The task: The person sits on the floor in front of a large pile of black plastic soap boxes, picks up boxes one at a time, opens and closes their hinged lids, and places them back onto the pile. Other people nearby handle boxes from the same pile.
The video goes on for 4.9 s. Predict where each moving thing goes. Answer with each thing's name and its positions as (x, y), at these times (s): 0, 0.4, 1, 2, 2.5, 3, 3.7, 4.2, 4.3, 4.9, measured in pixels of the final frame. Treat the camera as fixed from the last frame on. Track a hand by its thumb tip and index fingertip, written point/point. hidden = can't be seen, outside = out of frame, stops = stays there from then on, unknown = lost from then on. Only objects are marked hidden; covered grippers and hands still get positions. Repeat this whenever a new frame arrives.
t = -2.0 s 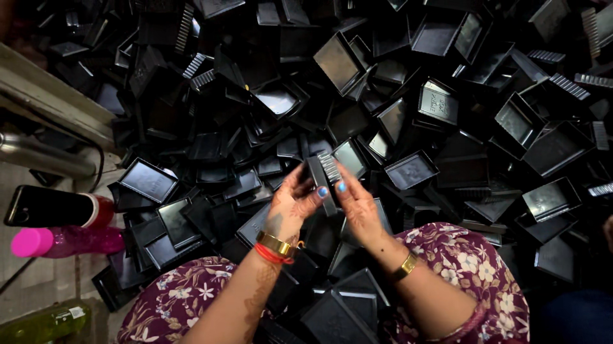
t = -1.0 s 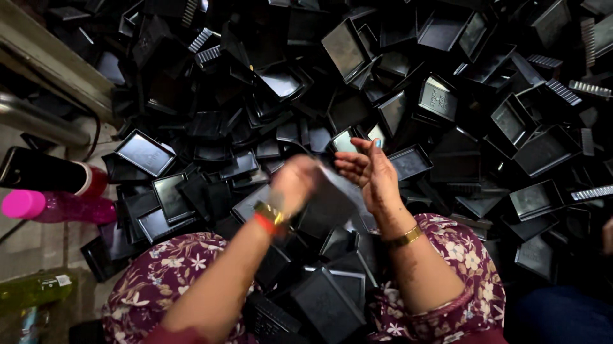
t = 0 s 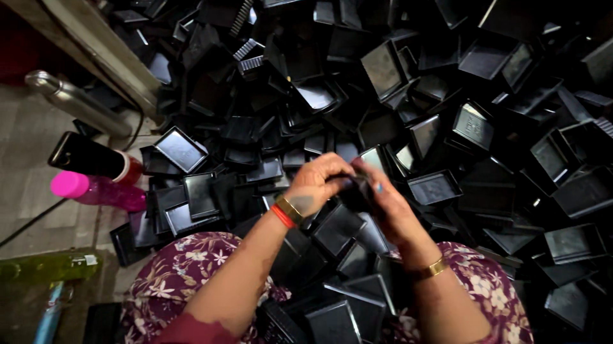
black soap box half: (354, 191) (365, 191) (346, 207) (350, 168) (363, 169) hidden hidden hidden hidden hidden
black soap box half: (239, 131) (244, 130) (331, 202) hidden hidden hidden hidden hidden hidden hidden
black ribbed soap box half: hidden hidden hidden hidden hidden hidden (317, 183) (398, 157) (400, 162) (420, 172)
left hand: (342, 180)/(347, 171) (258, 147)/(247, 138) (325, 223)/(320, 157) (331, 174)/(323, 162) (324, 170)/(316, 156) unknown
right hand: (371, 186)/(357, 167) (386, 171)/(358, 173) (350, 215)/(342, 189) (377, 178)/(377, 165) (380, 176)/(376, 164) (306, 263)/(296, 262) (336, 208)/(332, 174) (437, 165)/(390, 147) (447, 166)/(391, 148) (453, 173)/(421, 163)

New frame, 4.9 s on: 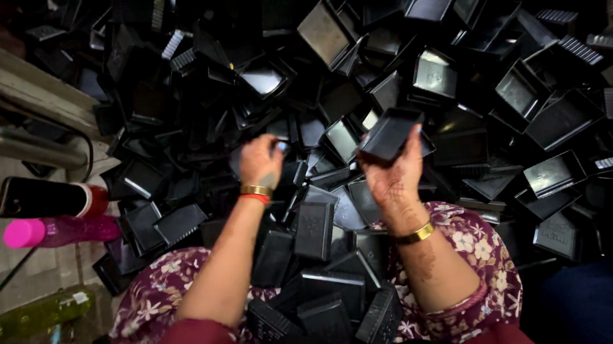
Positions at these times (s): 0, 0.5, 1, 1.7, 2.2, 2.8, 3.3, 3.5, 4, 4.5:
black ribbed soap box half: (390, 134) (340, 150) (327, 148) (315, 157) (310, 162) (313, 164) hidden hidden hidden hidden
black soap box half: (251, 160) (303, 146) (306, 156) (291, 158) (297, 163) hidden hidden hidden hidden hidden
glossy black soap box half: (342, 140) (342, 140) (342, 140) (342, 140) (342, 140) (342, 140) (342, 129) (338, 135) (305, 149) (289, 171)
left hand: (277, 144)/(270, 136) (293, 163)/(284, 150) (314, 185)/(294, 158) (294, 165)/(273, 138) (299, 167)/(279, 139) (292, 147)/(292, 141) (340, 213)/(345, 183) (343, 224)/(344, 187) (311, 177)/(278, 135) (264, 151)/(290, 142)
right hand: (422, 128)/(390, 124) (344, 146)/(343, 129) (330, 164)/(329, 134) (314, 181)/(317, 142) (314, 186)/(310, 149) (323, 180)/(318, 154) (335, 149)/(340, 125) (336, 152)/(343, 142) (321, 180)/(319, 173) (358, 146)/(351, 137)

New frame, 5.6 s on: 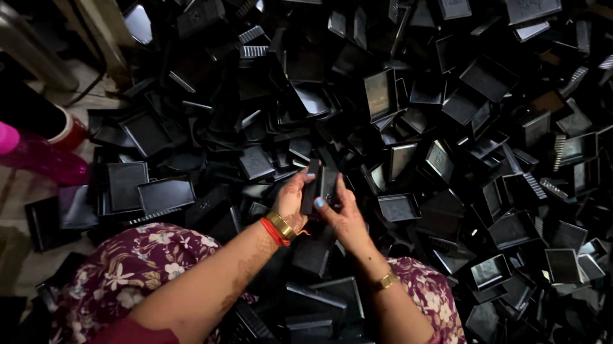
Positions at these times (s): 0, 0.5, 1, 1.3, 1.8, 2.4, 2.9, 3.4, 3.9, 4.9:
glossy black soap box half: (310, 186) (320, 193) (323, 182) (326, 180) hidden hidden hidden hidden hidden hidden
black soap box tray: (397, 207) (397, 207) (397, 207) (397, 207) (389, 207) (391, 202) (327, 191) (295, 181) (313, 181) hidden
glossy black soap box lid: hidden hidden hidden hidden hidden hidden hidden (347, 165) (328, 177) (334, 291)
left hand: (311, 175)/(320, 165) (318, 190)/(304, 160) (310, 176)/(306, 158) (305, 172)/(300, 160) (322, 226)/(338, 213) (328, 211)/(326, 196) (334, 214)/(322, 161) (287, 159)/(295, 152) (303, 172)/(307, 149) (317, 237)/(332, 230)
right hand: (321, 202)/(339, 175) (331, 200)/(329, 179) (324, 208)/(337, 180) (332, 201)/(348, 167) (398, 207)/(394, 195) (370, 207)/(385, 202) (358, 182)/(351, 186) (352, 181)/(364, 159) (331, 200)/(331, 173) (396, 172)/(366, 168)

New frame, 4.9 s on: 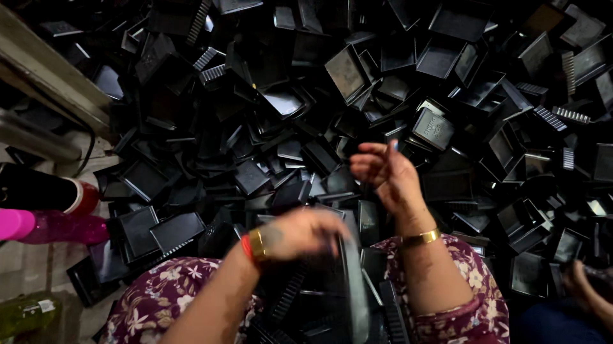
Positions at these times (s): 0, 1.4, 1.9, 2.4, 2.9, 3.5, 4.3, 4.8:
black soap box half: hidden hidden (346, 175) (341, 175) (315, 168) (309, 177) (307, 171) (323, 218)
left hand: (323, 233)/(337, 222) (289, 129)/(283, 114) (283, 149)/(273, 123) (290, 143)/(286, 132) (309, 191)/(285, 153) (283, 173)/(282, 148) (283, 169)/(285, 159) (238, 134)/(236, 129)
right hand: (388, 146)/(359, 150) (306, 251)/(290, 230) (348, 164)/(348, 162) (351, 167)/(344, 159) (329, 179)/(315, 157) (321, 186)/(313, 167) (321, 187)/(324, 161) (337, 202)/(326, 190)

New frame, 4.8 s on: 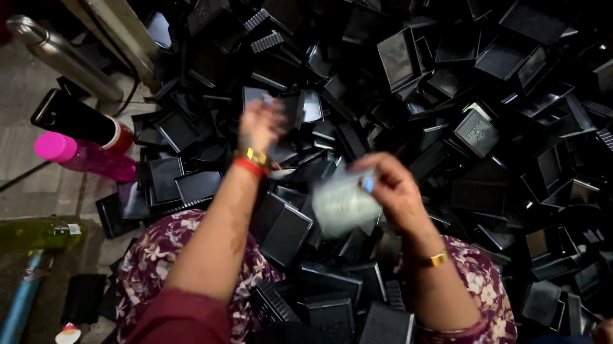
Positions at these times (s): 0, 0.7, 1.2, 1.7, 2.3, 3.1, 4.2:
black embossed soap box lid: (255, 99) (380, 160) (391, 148) (374, 148) (342, 157) hidden hidden
black soap box half: (287, 112) (287, 112) (320, 109) (344, 166) (334, 156) hidden hidden
black embossed soap box lid: (476, 133) (476, 133) (476, 133) (476, 133) (476, 133) (471, 124) (376, 158)
left hand: (274, 104)/(273, 99) (349, 157)/(357, 148) (316, 140)/(302, 115) (344, 154)/(325, 117) (323, 145)/(314, 137) (341, 199)/(355, 167) (366, 174)/(352, 133)
right hand: (363, 189)/(354, 176) (373, 163)/(384, 139) (389, 154)/(389, 137) (378, 161)/(375, 137) (333, 194)/(353, 147) (450, 151)/(484, 111) (381, 155)/(382, 130)

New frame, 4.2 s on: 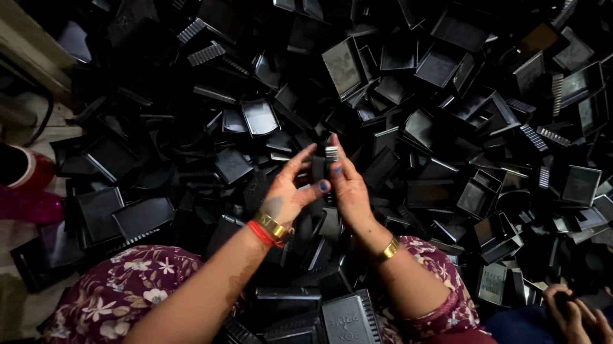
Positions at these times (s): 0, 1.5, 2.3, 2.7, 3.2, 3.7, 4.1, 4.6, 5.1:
black soap box tray: hidden hidden (282, 183) (268, 160) (268, 157) (307, 180) (312, 189) (295, 176) (322, 263)
black ribbed soap box half: hidden hidden hidden hidden hidden (323, 180) (324, 186) (300, 169) hidden
left hand: (324, 183)/(307, 143) (334, 271)/(358, 239) (285, 162)/(291, 142) (262, 151)/(268, 138) (235, 133)/(271, 124) (298, 169)/(314, 168) (306, 177)/(305, 153) (284, 163)/(280, 151) (325, 227)/(330, 193)
right hand: (337, 163)/(335, 137) (357, 151)/(383, 123) (343, 155)/(348, 154) (377, 176)/(385, 173) (384, 202)/(383, 191) (327, 172)/(335, 155) (330, 185)/(333, 162) (304, 206)/(309, 166) (406, 142)/(419, 136)

